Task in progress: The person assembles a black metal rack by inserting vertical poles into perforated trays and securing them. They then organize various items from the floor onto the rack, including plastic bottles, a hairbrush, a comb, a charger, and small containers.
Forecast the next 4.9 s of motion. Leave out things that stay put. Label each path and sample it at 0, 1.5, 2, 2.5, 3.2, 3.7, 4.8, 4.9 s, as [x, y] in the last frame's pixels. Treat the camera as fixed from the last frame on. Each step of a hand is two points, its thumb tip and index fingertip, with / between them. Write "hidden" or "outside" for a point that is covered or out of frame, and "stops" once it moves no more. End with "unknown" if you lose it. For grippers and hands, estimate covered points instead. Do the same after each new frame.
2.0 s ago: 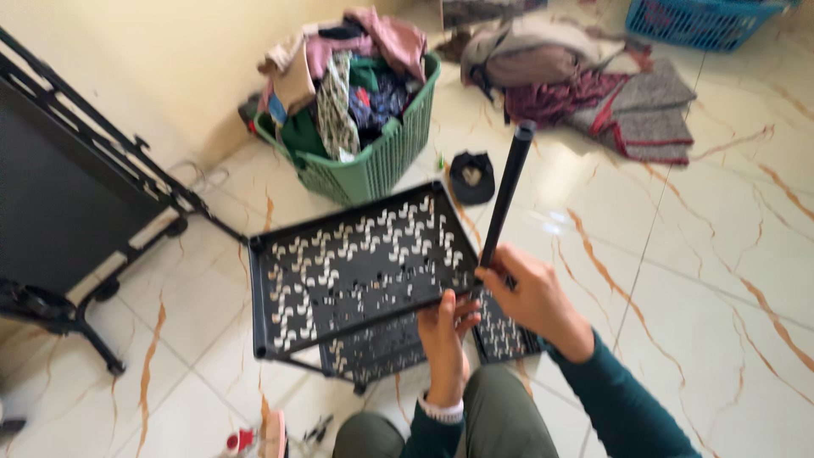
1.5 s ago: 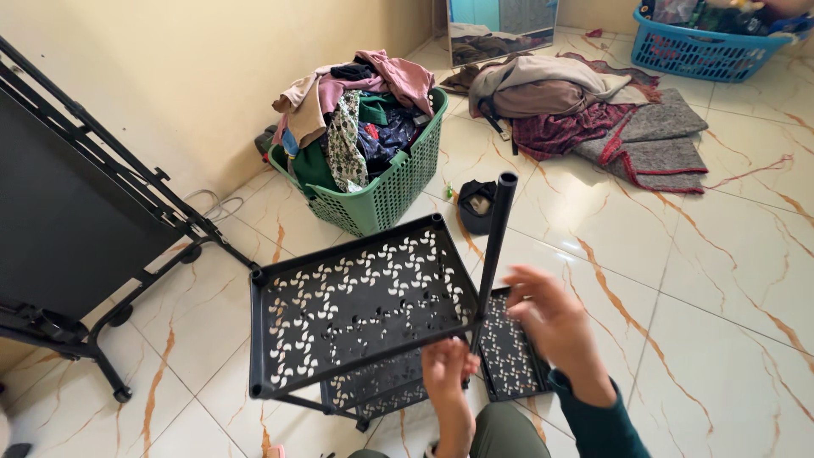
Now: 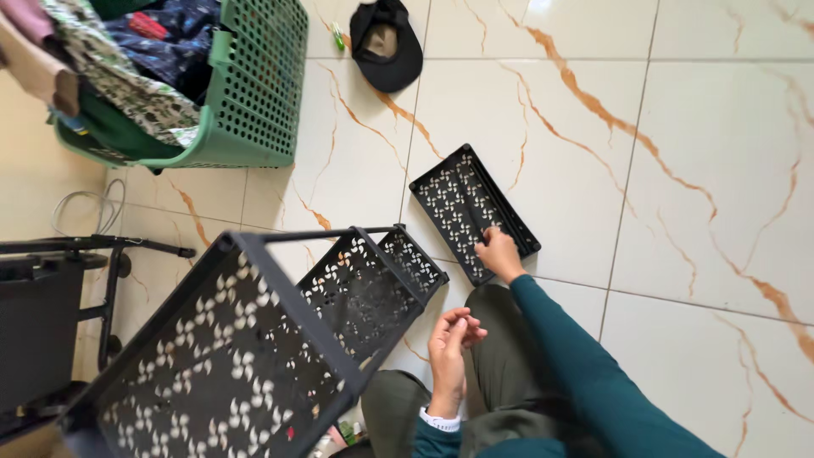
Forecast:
black metal pole: [473, 210] outside outside outside stops
black metal pole: hidden hidden hidden hidden [472, 223] [468, 221] outside outside
black tiered rack: [273, 337] [280, 355] [271, 367] [252, 351] stops
left hand: [460, 321]/[467, 313] outside outside [374, 394]/[389, 381] [445, 281]/[451, 272] [438, 278]/[445, 268] [46, 445]/[55, 412] [50, 423]/[66, 388]
right hand: [478, 242]/[484, 235] outside outside [377, 420]/[376, 419] [487, 257]/[489, 248] [475, 250]/[482, 243] outside outside

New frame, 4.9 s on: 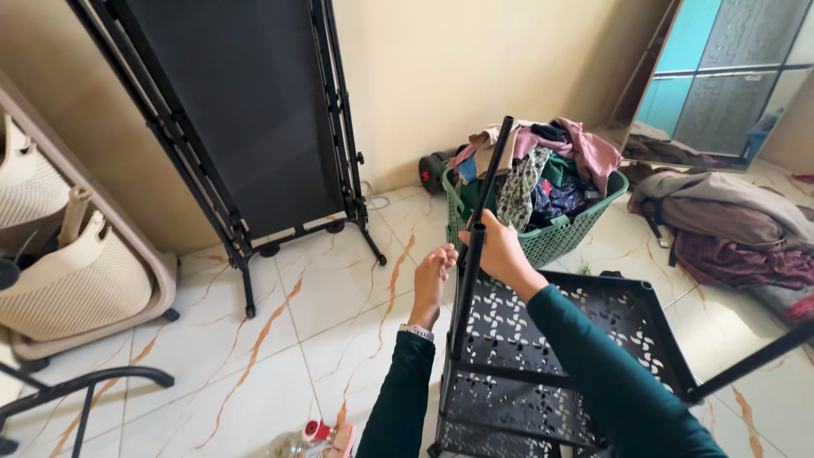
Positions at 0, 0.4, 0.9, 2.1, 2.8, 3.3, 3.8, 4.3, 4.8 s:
black metal pole: [491, 178] [472, 198] [458, 211] stops
black metal pole: hidden hidden hidden [608, 426] [737, 358] [687, 226] [618, 230] [621, 220] [621, 220]
black tiered rack: [553, 356] [559, 358] [509, 341] [509, 341] [509, 341] [509, 341] [493, 346] [505, 330] [505, 330]
left hand: [441, 253]/[452, 249] [457, 263]/[466, 260] [373, 299]/[388, 296] outside/[588, 457] [618, 456]/outside [592, 282]/[590, 280] [581, 291]/[579, 288] [578, 271]/[581, 267] outside
right hand: [463, 235]/[476, 224] [460, 249]/[468, 236] [524, 255]/[520, 241] outside [675, 378]/[687, 371] [625, 268]/[637, 255] [591, 282]/[604, 270] [621, 296]/[628, 279] outside

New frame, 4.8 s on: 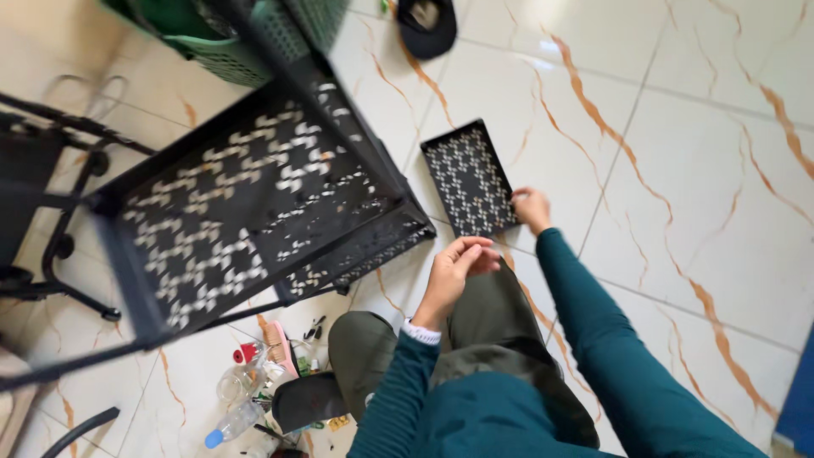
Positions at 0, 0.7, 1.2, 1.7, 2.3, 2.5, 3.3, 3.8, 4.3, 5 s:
black perforated tray: [471, 181] [481, 171] [507, 114] outside [37, 64] [83, 96] [150, 61] [166, 79] [56, 58] [43, 83]
left hand: [476, 245]/[489, 243] [445, 267]/[451, 258] [319, 321]/[327, 305] outside unknown
right hand: [510, 194]/[510, 191] [518, 194]/[522, 195] [553, 183]/[563, 181] outside unknown

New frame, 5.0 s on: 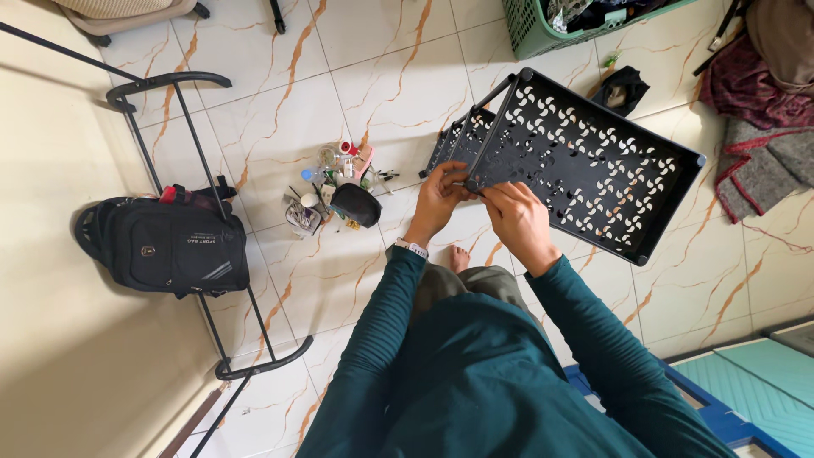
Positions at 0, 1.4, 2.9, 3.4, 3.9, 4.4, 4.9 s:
black perforated tray: [585, 165] [599, 164] [612, 187] [609, 191] [626, 192] [607, 179] [610, 174]
left hand: [463, 189]/[463, 166] [503, 89]/[514, 82] [673, 172]/[683, 171] [656, 169]/[662, 170] [694, 168]/[704, 156] [642, 282]/[621, 281] [629, 262]/[619, 255]
right hand: [485, 199]/[485, 192] [548, 71]/[542, 63] [651, 179]/[654, 169] [653, 183]/[658, 171] [660, 194]/[669, 175] [629, 265]/[627, 248] [626, 262]/[629, 247]

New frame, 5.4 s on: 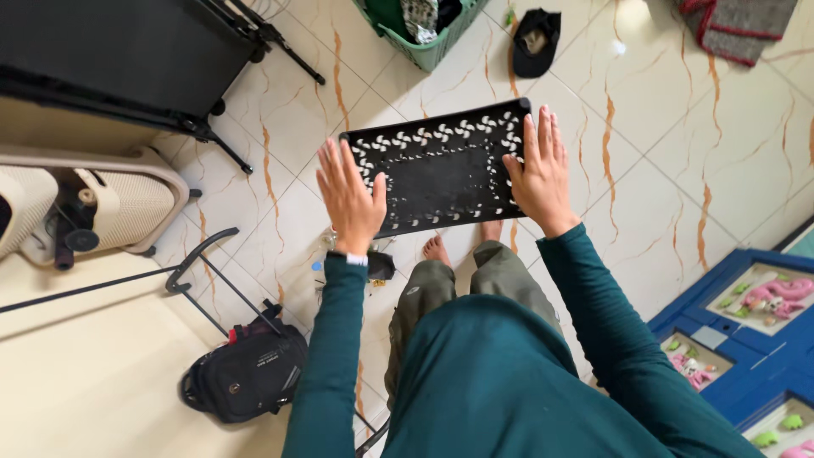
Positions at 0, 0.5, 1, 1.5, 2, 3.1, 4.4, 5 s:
black perforated tray: [439, 169] [438, 164] [457, 155] [451, 155] [456, 154] [456, 154] [456, 154] hidden
left hand: [379, 173]/[342, 141] [373, 160]/[336, 127] [382, 185]/[351, 158] [378, 188]/[346, 163] [521, 248]/[518, 248] [580, 228]/[563, 193] [312, 381]/[315, 361] [364, 315]/[369, 304]
right hand: [509, 158]/[531, 119] [496, 147]/[514, 112] [521, 162]/[552, 124] [537, 157]/[557, 128] [562, 218]/[552, 213] [555, 161]/[560, 129] [366, 282]/[360, 277] [386, 268]/[384, 263]

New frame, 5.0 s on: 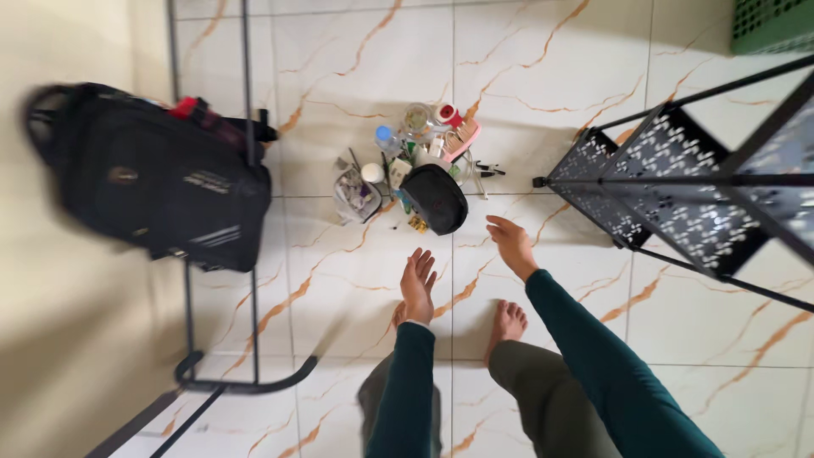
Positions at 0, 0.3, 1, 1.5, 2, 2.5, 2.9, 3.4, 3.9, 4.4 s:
black zip pouch: [434, 198] [434, 198] [569, 239] [593, 178] [592, 191] stops
clear pouch with cables: [356, 197] [356, 197] [356, 197] [356, 197] [358, 201] [357, 209] [501, 290] [640, 264] [600, 228] hidden
left hand: [409, 258]/[420, 249] [415, 231]/[420, 223] [494, 214]/[502, 205] [433, 199]/[441, 190] [372, 211]/[341, 225] [341, 228]/[341, 213] [480, 259]/[498, 264] [542, 255]/[544, 246] [465, 239]/[468, 235] [387, 214]/[383, 212]
right hand: [491, 229]/[489, 219] [461, 210]/[467, 196] [577, 258]/[579, 264] [603, 200]/[612, 196] [508, 235]/[512, 225] [495, 252]/[503, 238] [533, 312]/[534, 287] [650, 273]/[642, 270] [601, 252]/[615, 241] [498, 213]/[495, 203]

